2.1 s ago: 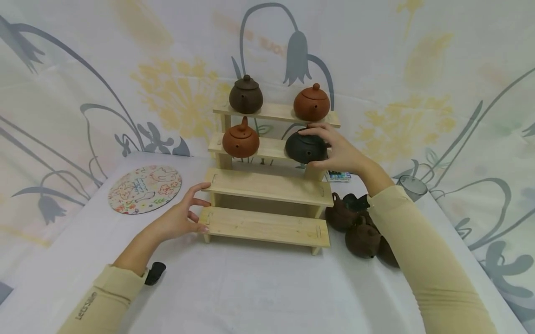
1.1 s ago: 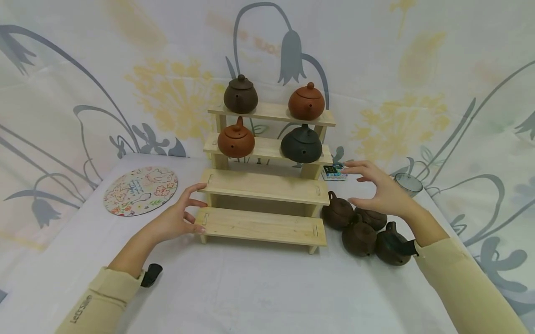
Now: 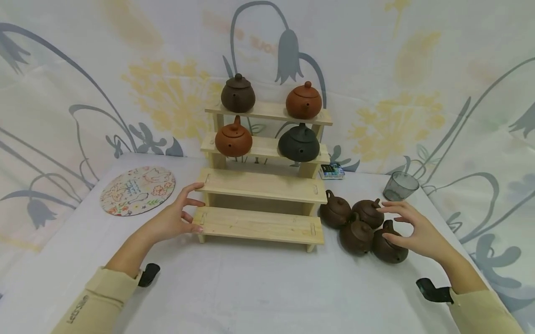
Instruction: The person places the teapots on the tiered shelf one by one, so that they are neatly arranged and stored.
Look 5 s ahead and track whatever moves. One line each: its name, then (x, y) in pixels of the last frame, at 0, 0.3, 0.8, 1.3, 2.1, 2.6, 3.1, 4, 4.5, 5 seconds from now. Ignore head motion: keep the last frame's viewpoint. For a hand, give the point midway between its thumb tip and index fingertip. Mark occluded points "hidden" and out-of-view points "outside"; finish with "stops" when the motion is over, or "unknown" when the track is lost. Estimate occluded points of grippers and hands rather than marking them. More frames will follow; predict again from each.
squat brown clay teapot: (390, 245) (390, 245) (390, 245) (391, 245) (382, 223) (344, 211) (305, 204) (242, 190) (230, 182) (231, 181)
right hand: (382, 222) (386, 230) (381, 241) (380, 247) (374, 225) (336, 214) (296, 207) (234, 193) (223, 184) (240, 186)

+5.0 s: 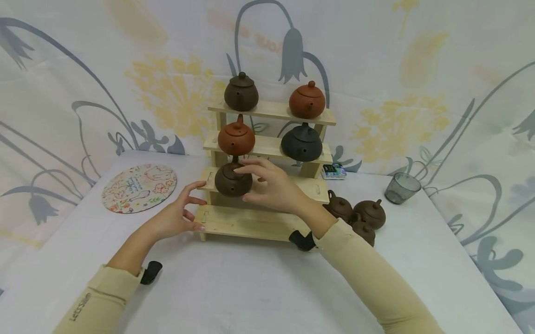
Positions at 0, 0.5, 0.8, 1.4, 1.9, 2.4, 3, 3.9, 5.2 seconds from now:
pear-shaped brown clay teapot: (362, 233) (362, 233) (362, 233) (362, 233) (362, 233) (362, 233) (360, 238) (358, 243) (337, 208)
right hand: (243, 185) (279, 192) (302, 199) (329, 213) (348, 224) (360, 231) (358, 232) (357, 233) (335, 199)

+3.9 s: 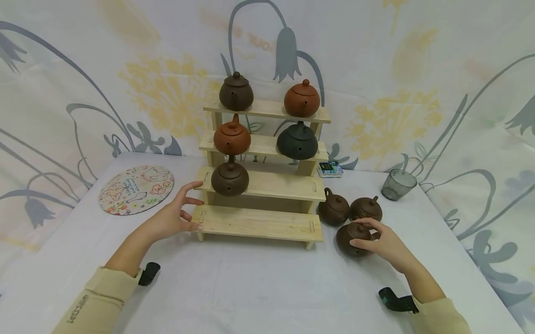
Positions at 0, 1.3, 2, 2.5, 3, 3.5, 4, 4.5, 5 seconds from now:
pear-shaped brown clay teapot: (354, 239) (333, 205) (299, 183) stops
right hand: (354, 230) (331, 197) (298, 175) (300, 174) (328, 183) (350, 195) (368, 209) (374, 213) (371, 206)

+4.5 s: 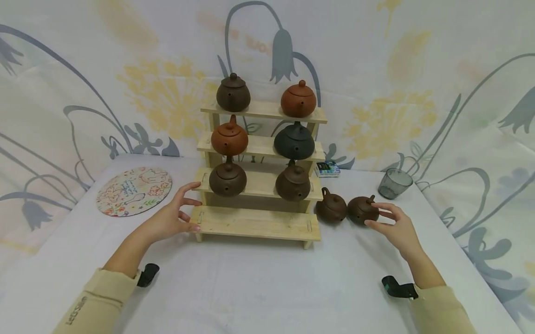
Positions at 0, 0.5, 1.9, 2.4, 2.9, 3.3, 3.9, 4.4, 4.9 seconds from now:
round brown clay teapot: (363, 211) (365, 211) (369, 211) (353, 217) (326, 226) (298, 234) (257, 229) (233, 223) (227, 219)
right hand: (371, 211) (368, 205) (367, 205) (350, 212) (326, 225) (299, 232) (255, 228) (230, 223) (229, 219)

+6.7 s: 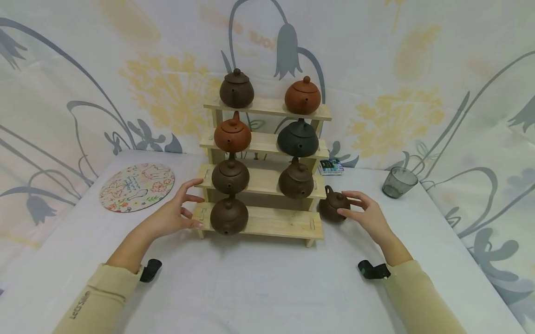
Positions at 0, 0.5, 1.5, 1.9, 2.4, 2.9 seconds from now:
brown clay teapot with loop handle: (334, 207) (336, 209) (337, 218) (323, 229) (299, 226) (295, 222)
right hand: (341, 200) (337, 201) (337, 211) (324, 222) (300, 220) (302, 215)

